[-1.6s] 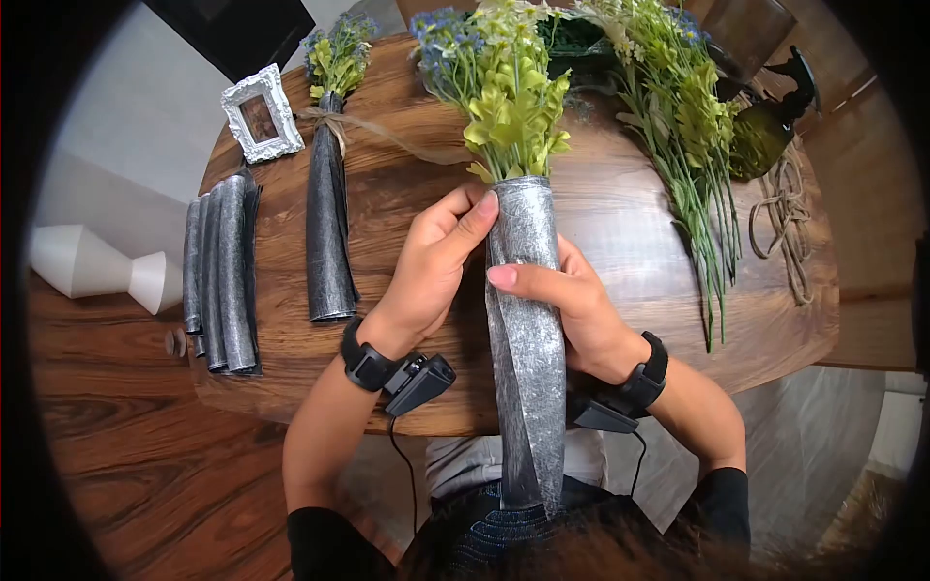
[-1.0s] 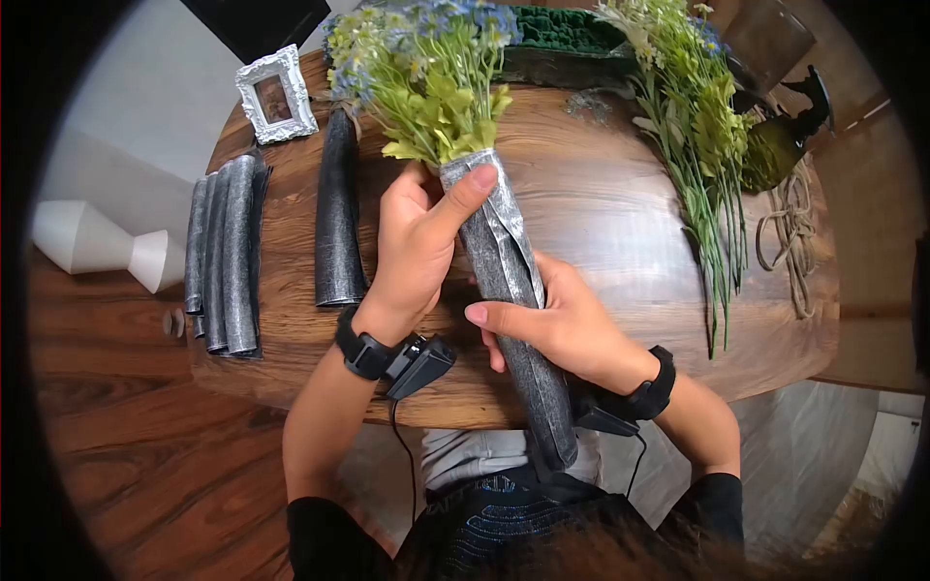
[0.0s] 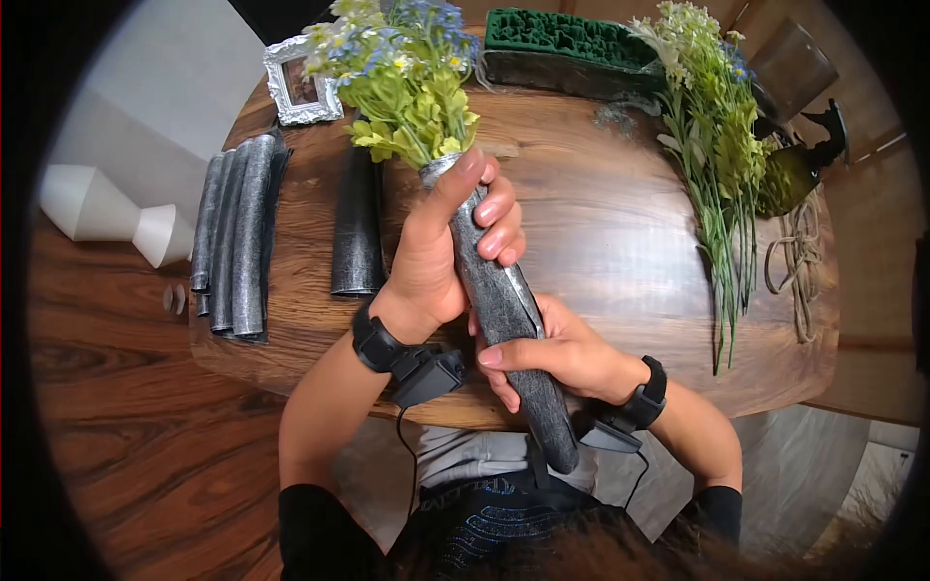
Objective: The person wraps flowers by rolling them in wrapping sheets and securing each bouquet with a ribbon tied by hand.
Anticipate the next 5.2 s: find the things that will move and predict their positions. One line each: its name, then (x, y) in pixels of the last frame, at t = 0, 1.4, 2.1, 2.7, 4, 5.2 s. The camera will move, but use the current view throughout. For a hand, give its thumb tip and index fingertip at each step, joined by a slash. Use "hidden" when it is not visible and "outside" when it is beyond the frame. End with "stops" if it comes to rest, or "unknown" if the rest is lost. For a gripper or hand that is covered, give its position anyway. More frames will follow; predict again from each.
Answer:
flower bouquet in silver-grey wrapping: (477, 232) (489, 238) (492, 241) (496, 245) (469, 234) (476, 221)
tan jute ribbon: (792, 259) (801, 254) (908, 201) hidden (619, 192) (570, 198)
left hand: (454, 145)/(483, 176) (502, 190)/(503, 206) (528, 197)/(519, 207) (530, 199)/(522, 212) (490, 176)/(495, 186) (494, 164)/(501, 144)
right hand: (485, 359)/(476, 337) (768, 264)/(778, 271) unknown

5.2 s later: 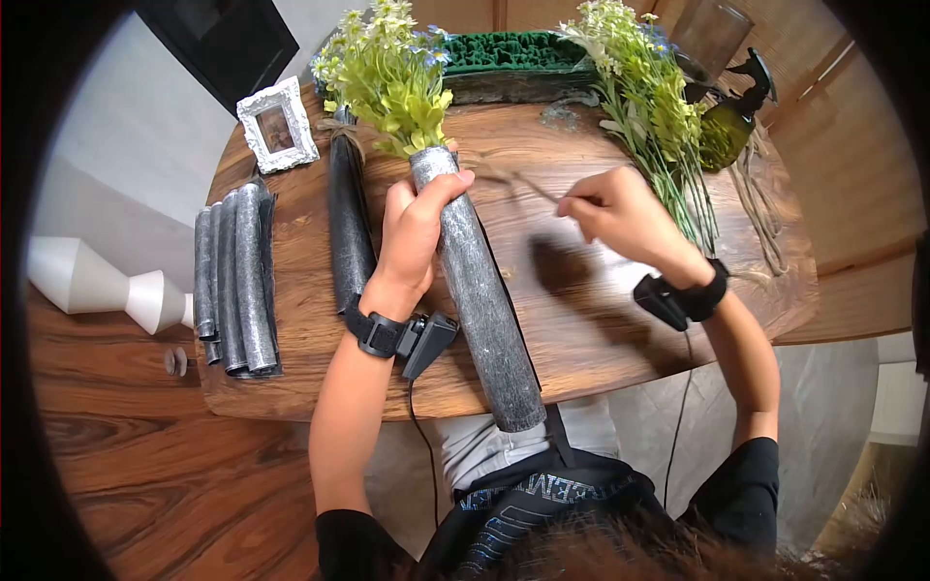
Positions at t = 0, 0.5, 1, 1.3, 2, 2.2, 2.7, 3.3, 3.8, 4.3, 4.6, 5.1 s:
flower bouquet in silver-grey wrapping: (458, 221) (496, 240) (515, 235) (530, 216) (529, 216) (532, 212) (519, 222) (512, 245) (541, 288) (559, 280) (567, 216) (540, 219)
tan jute ribbon: (530, 186) (634, 237) (635, 237) (638, 228) (490, 198) (487, 193) (492, 202) (517, 225) (539, 258) (531, 256) (550, 195) (542, 206)
left hand: (464, 170)/(466, 155) (515, 205)/(519, 186) (524, 200)/(530, 203) (482, 176)/(502, 200) (466, 177)/(462, 204) (434, 160)/(434, 186) (410, 144)/(410, 176) (741, 151)/(716, 151) (572, 232)/(587, 178) (547, 220)/(541, 227) (516, 191)/(523, 198) (525, 203)/(525, 211)
right hand: (573, 206)/(573, 212) (514, 236)/(507, 252) (512, 273)/(496, 259) (527, 245)/(509, 246) (526, 231)/(512, 238) (530, 225)/(516, 233) (524, 233)/(514, 242) (517, 237)/(494, 248) (546, 280)/(560, 293) (565, 278)/(573, 303) (576, 220)/(560, 241) (545, 236)/(531, 238)

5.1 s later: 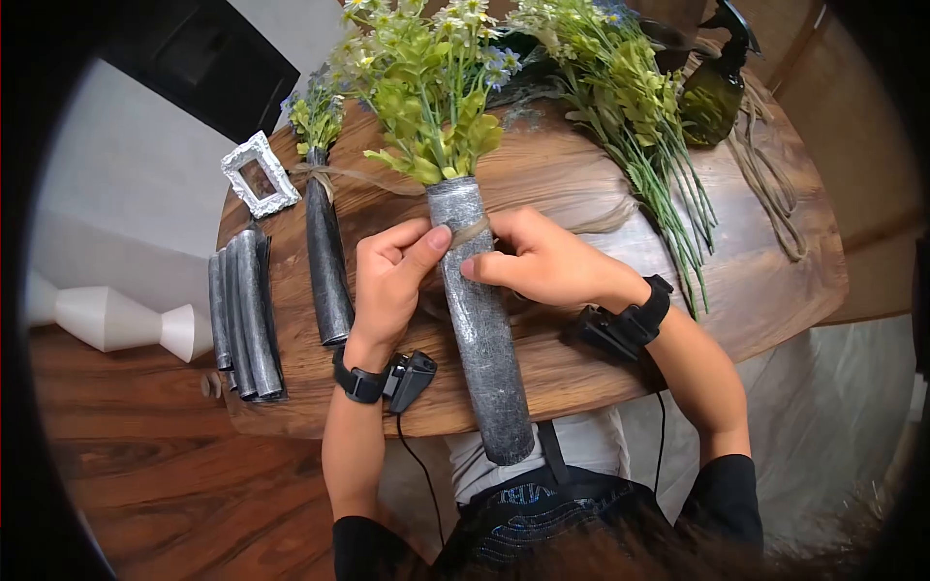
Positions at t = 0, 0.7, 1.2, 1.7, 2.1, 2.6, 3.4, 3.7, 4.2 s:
flower bouquet in silver-grey wrapping: (466, 247) (452, 261) (476, 304) (482, 293) (474, 297) (470, 292) (465, 305) (451, 301) (439, 297)
tan jute ribbon: (468, 232) (464, 242) (472, 277) (472, 276) (461, 267) (462, 262) (462, 264) (447, 270) (442, 263)
left hand: (444, 234)/(456, 239) (445, 240)/(440, 251) (483, 297)/(476, 274) (468, 252)/(466, 278) (455, 241)/(464, 259) (452, 241)/(452, 250) (459, 268)/(443, 261) (429, 245)/(430, 226) (434, 252)/(415, 254)
right hand: (467, 267)/(464, 266) (498, 218)/(484, 210) (474, 253)/(459, 249) (554, 136)/(524, 100) (470, 269)/(475, 258) (475, 254)/(479, 246) (469, 277)/(463, 270) (465, 272)/(463, 266) (464, 244)/(456, 254)

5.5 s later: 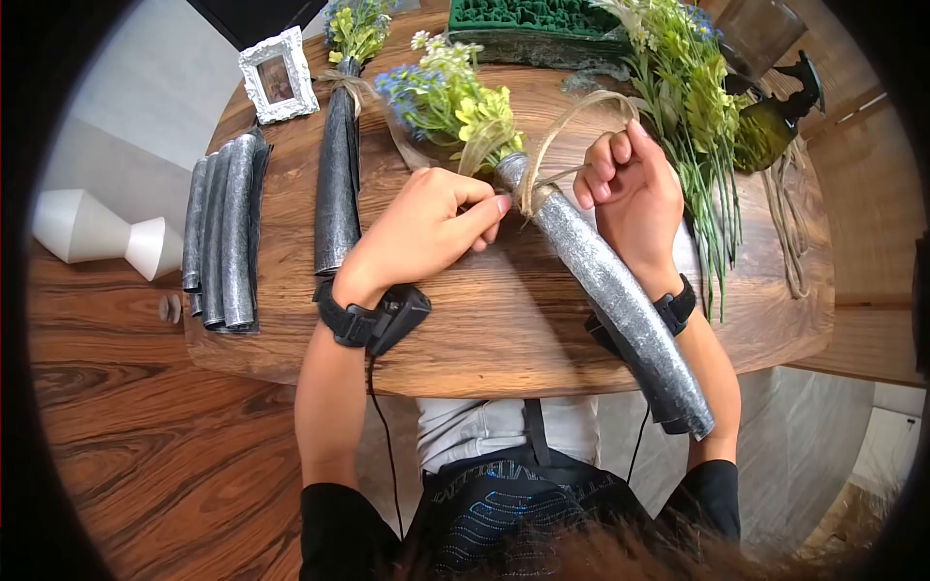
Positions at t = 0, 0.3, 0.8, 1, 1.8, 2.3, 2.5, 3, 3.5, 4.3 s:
flower bouquet in silver-grey wrapping: (559, 221) (571, 219) (562, 206) (560, 203) (553, 194) (537, 196) (521, 193) (545, 220) (508, 231) (496, 252)
tan jute ribbon: (535, 195) (554, 181) (550, 150) (549, 149) (528, 122) (523, 125) (512, 115) (539, 176) (518, 203) (520, 223)
left hand: (505, 206)/(485, 233) (532, 193)/(543, 233) (515, 165)/(533, 204) (508, 160)/(517, 187) (491, 147)/(525, 153) (477, 143)/(525, 147) (463, 137)/(509, 141) (524, 184)/(519, 213) (519, 189)/(518, 202) (519, 198)/(526, 184)
right hand: (639, 124)/(620, 156) (658, 126)/(641, 155) (663, 129)/(646, 153) (645, 131)/(630, 154) (521, 216)/(504, 226) (502, 246)/(493, 239) (500, 262)/(500, 252) (558, 155)/(556, 143) (525, 209)/(527, 184) (520, 196)/(510, 196)

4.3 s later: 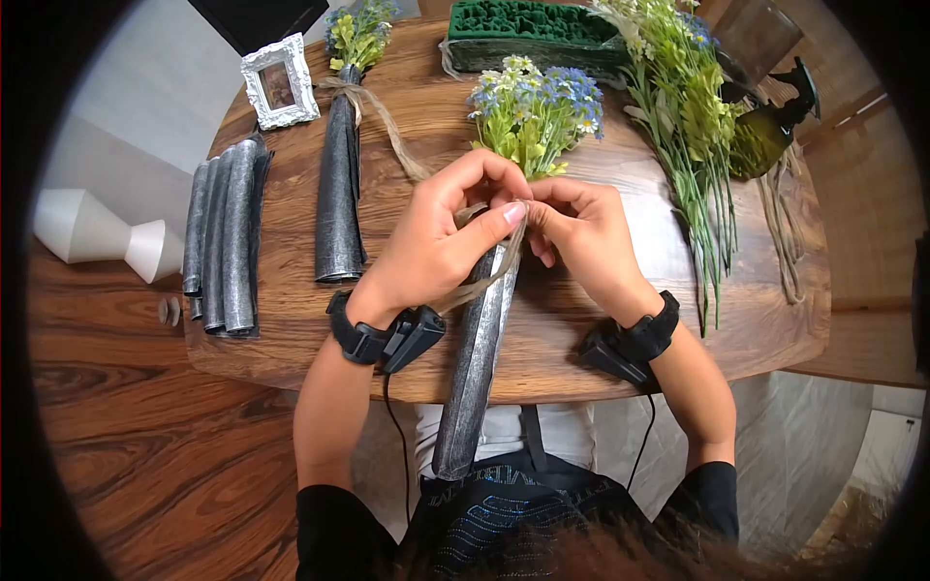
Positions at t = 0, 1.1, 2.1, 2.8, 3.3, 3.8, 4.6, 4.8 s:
flower bouquet in silver-grey wrapping: (494, 261) (476, 278) (485, 260) (497, 251) (505, 254) (496, 251) (500, 249) (511, 245)
tan jute ribbon: (517, 232) (516, 253) (529, 208) (501, 215) (505, 219) (513, 220) (511, 211) (517, 211)
left hand: (517, 209)/(524, 195) (505, 216)/(529, 209) (484, 167)/(494, 157) (467, 175)/(484, 156) (483, 230)/(498, 220) (490, 223)/(490, 213) (494, 224)/(494, 212) (500, 220)/(502, 209)
right hand: (518, 206)/(508, 206) (494, 256)/(490, 251) (515, 203)/(494, 212) (511, 207)/(512, 220) (510, 219)/(503, 218) (518, 228)/(515, 216) (523, 212)/(523, 199) (528, 210)/(528, 197)

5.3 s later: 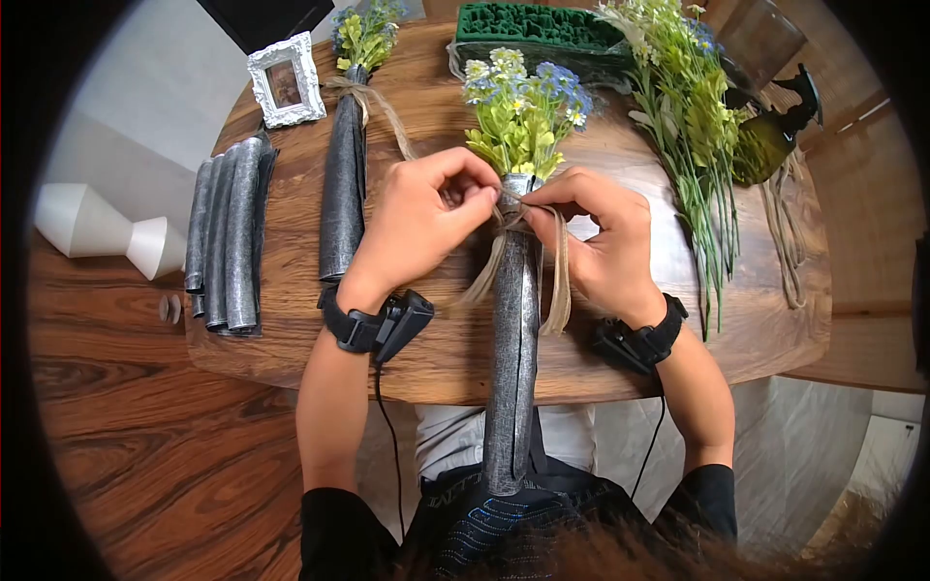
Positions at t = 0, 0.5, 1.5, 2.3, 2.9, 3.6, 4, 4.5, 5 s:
flower bouquet in silver-grey wrapping: (517, 250) (527, 248) (524, 226) (523, 244) (523, 256) (518, 244) (510, 249) (506, 249) (488, 273)
tan jute ribbon: (514, 212) (524, 201) (519, 172) (531, 214) (542, 215) (516, 192) (515, 194) (502, 179) (519, 193)
left hand: (492, 196)/(493, 192) (461, 151)/(457, 162) (471, 149)/(475, 165) (477, 146)/(499, 170) (540, 229)/(538, 212) (513, 177)/(520, 184) (479, 147)/(506, 181) (520, 195)/(521, 204) (542, 235)/(538, 225)
right hand: (535, 214)/(535, 201) (539, 208)/(542, 192) (576, 170)/(556, 175) (588, 146)/(575, 216) (568, 162)/(534, 196) (520, 208)/(517, 206) (528, 197)/(517, 197) (526, 202)/(514, 202) (507, 249)/(507, 248)

